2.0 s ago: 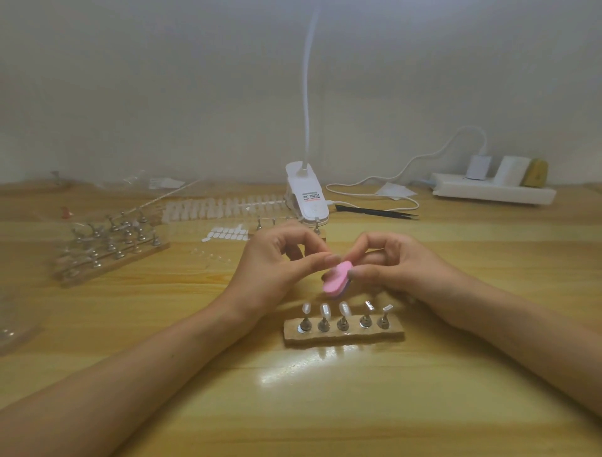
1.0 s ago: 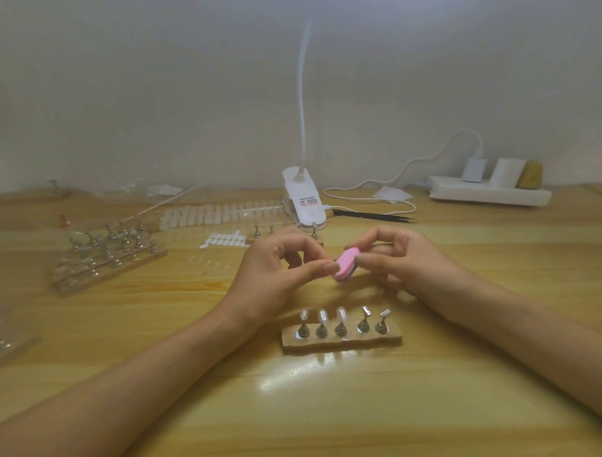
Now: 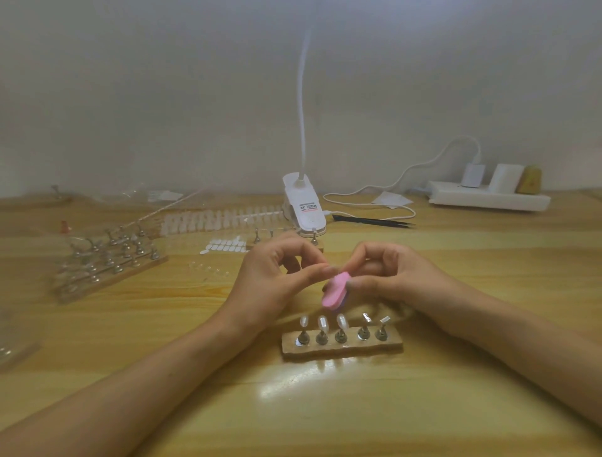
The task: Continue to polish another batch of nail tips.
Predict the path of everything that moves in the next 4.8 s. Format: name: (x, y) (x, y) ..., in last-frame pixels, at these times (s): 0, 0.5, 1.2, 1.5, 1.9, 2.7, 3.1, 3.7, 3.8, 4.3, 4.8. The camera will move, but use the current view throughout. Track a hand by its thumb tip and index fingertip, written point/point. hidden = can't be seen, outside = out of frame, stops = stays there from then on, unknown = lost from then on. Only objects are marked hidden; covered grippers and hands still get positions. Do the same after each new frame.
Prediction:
pink nail buffer block: (336, 291) (336, 289) (347, 258) (352, 296) stops
clear nail tip: (339, 270) (338, 271) (336, 265) (337, 261) (356, 250) (364, 266) (382, 277) (365, 316) stops
left hand: (340, 270)/(331, 273) (341, 270)/(332, 273) (340, 267)/(331, 268) (339, 261)/(330, 266) (364, 247)/(355, 271) (377, 262)/(367, 270) (396, 334)/(372, 275) (388, 323)/(372, 272) (386, 321)/(372, 271) (386, 323)/(372, 274) (382, 325)/(372, 273)
right hand: (346, 283)/(345, 273) (344, 280)/(346, 271) (359, 255)/(356, 250) (362, 274)/(358, 255) (341, 275)/(344, 247) (362, 274)/(361, 257) (384, 287)/(384, 270) (363, 328)/(363, 317) (363, 332)/(363, 318) (364, 327)/(364, 318) (365, 296)/(356, 297)

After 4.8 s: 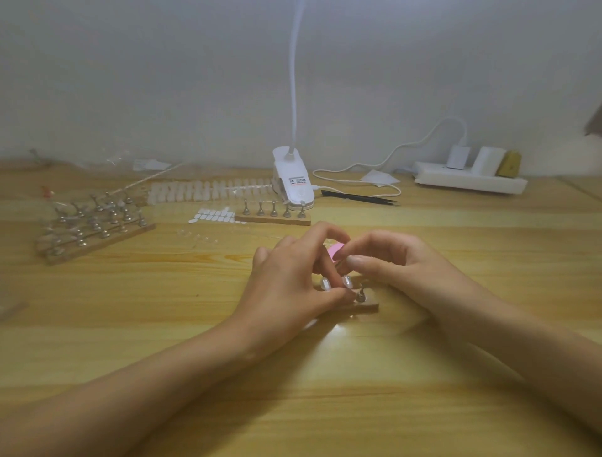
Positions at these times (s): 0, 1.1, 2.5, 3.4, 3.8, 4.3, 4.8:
pink nail buffer block: (335, 251) (335, 251) (335, 251) (337, 268) (333, 254) (329, 250) (332, 241)
clear nail tip: hidden hidden (321, 233) (328, 244) stops
clear plastic strip of nail tips: hidden (336, 252) (345, 237) hidden hidden hidden hidden
left hand: (362, 288)/(355, 241) (302, 245)/(303, 229) (327, 226)/(316, 232) (328, 243)/(324, 245) (328, 250)/(321, 250) (328, 244)/(321, 246) (326, 245)/(322, 247)
right hand: (348, 262)/(339, 264) (368, 261)/(368, 247) (379, 226)/(377, 225) (339, 279)/(328, 264) (339, 263)/(325, 249) (335, 252)/(331, 243) (338, 240)/(333, 234)

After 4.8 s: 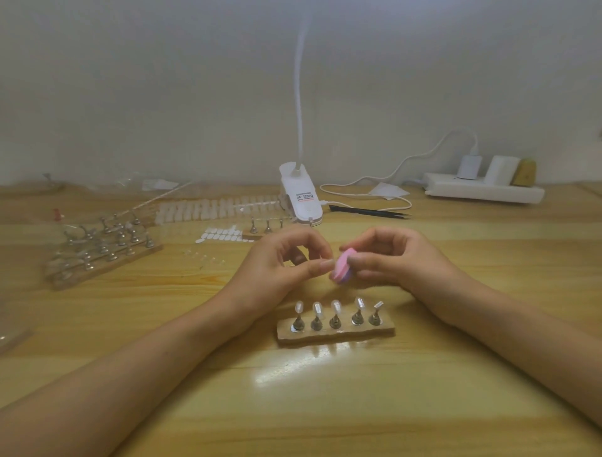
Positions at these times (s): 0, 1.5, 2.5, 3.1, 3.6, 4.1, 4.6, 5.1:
pink nail buffer block: (343, 266) (347, 260) (340, 279) (345, 262) (348, 261) (347, 278) (342, 278) (339, 282)
right hand: (349, 259)/(343, 252) (354, 256)/(344, 248) (348, 266)/(340, 261) (349, 256)/(340, 254) (352, 255)/(343, 254) (349, 266)/(338, 263) stops

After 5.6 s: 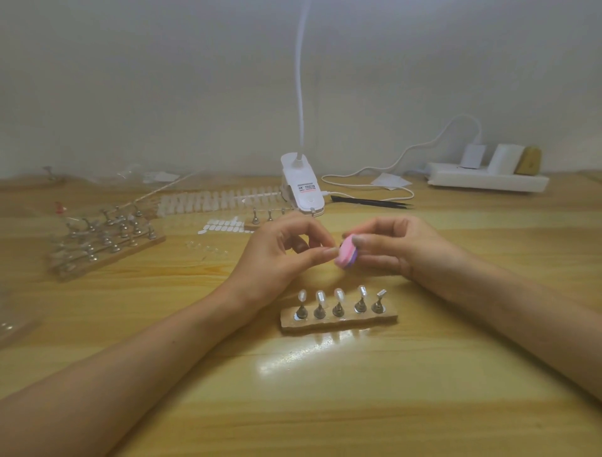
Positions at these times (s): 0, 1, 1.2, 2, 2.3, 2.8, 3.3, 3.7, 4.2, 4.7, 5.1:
pink nail buffer block: (347, 253) (347, 251) (351, 246) (342, 258) (347, 251) (341, 265) (344, 254) (344, 254) (348, 252) (343, 268) (344, 270)
right hand: (354, 245)/(344, 241) (352, 244)/(342, 234) (353, 248)/(347, 238) (347, 256)/(370, 230) (347, 253)/(374, 227) (345, 258)/(369, 233) (347, 253)/(367, 231) (347, 252)/(368, 232) (349, 249)/(366, 228) (345, 258)/(358, 233) (345, 259)/(355, 233)

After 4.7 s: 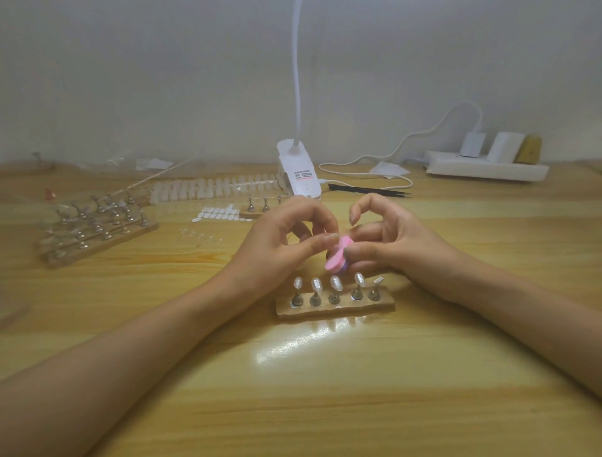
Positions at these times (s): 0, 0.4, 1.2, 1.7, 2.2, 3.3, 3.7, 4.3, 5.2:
pink nail buffer block: (340, 255) (341, 257) (340, 246) (341, 241) (339, 255) (345, 244) (354, 248) (365, 248) (365, 248)
clear nail tip: (339, 238) (339, 240) (336, 236) (335, 234) (336, 237) (335, 233) (340, 237) (357, 220) (371, 266)
left hand: (337, 238)/(334, 239) (335, 239)/(332, 240) (336, 236)/(332, 237) (334, 236)/(332, 239) (333, 237)/(330, 239) (334, 233)/(327, 238) (342, 236)/(334, 239) (365, 221)/(353, 234) (387, 286)/(385, 232)
right hand: (342, 245)/(355, 220) (342, 246)/(353, 220) (343, 242)/(343, 213) (342, 239)/(338, 206) (341, 246)/(336, 196) (345, 241)/(346, 190) (357, 246)/(356, 233) (354, 240)/(347, 216) (375, 264)/(370, 257)

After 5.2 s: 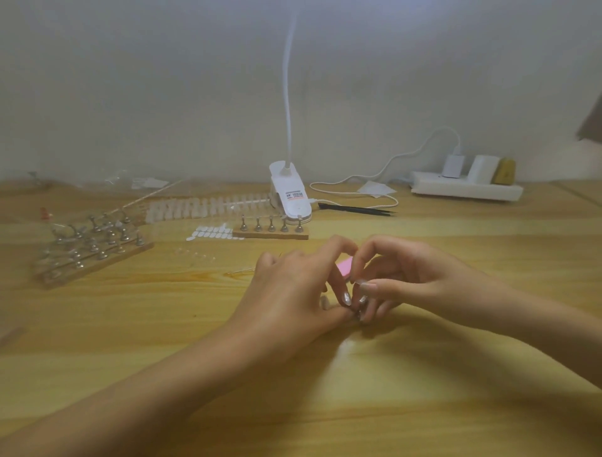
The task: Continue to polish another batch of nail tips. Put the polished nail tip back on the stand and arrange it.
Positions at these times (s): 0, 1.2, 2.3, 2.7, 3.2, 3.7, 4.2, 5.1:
clear nail tip: (356, 285) (368, 305) (366, 300) (363, 299) (365, 299) stops
left hand: (370, 304)/(368, 254) (380, 299)/(379, 216) (375, 302)/(368, 214) (373, 304)/(372, 220) (378, 303)/(373, 222) (383, 308)/(374, 228) (372, 301)/(374, 226) (214, 267)/(214, 240)
right hand: (359, 284)/(355, 277) (360, 316)/(366, 300) (371, 313)/(362, 285) (383, 301)/(361, 294) (374, 311)/(365, 287) (369, 308)/(372, 301) (372, 306)/(372, 300) (381, 295)/(375, 279)

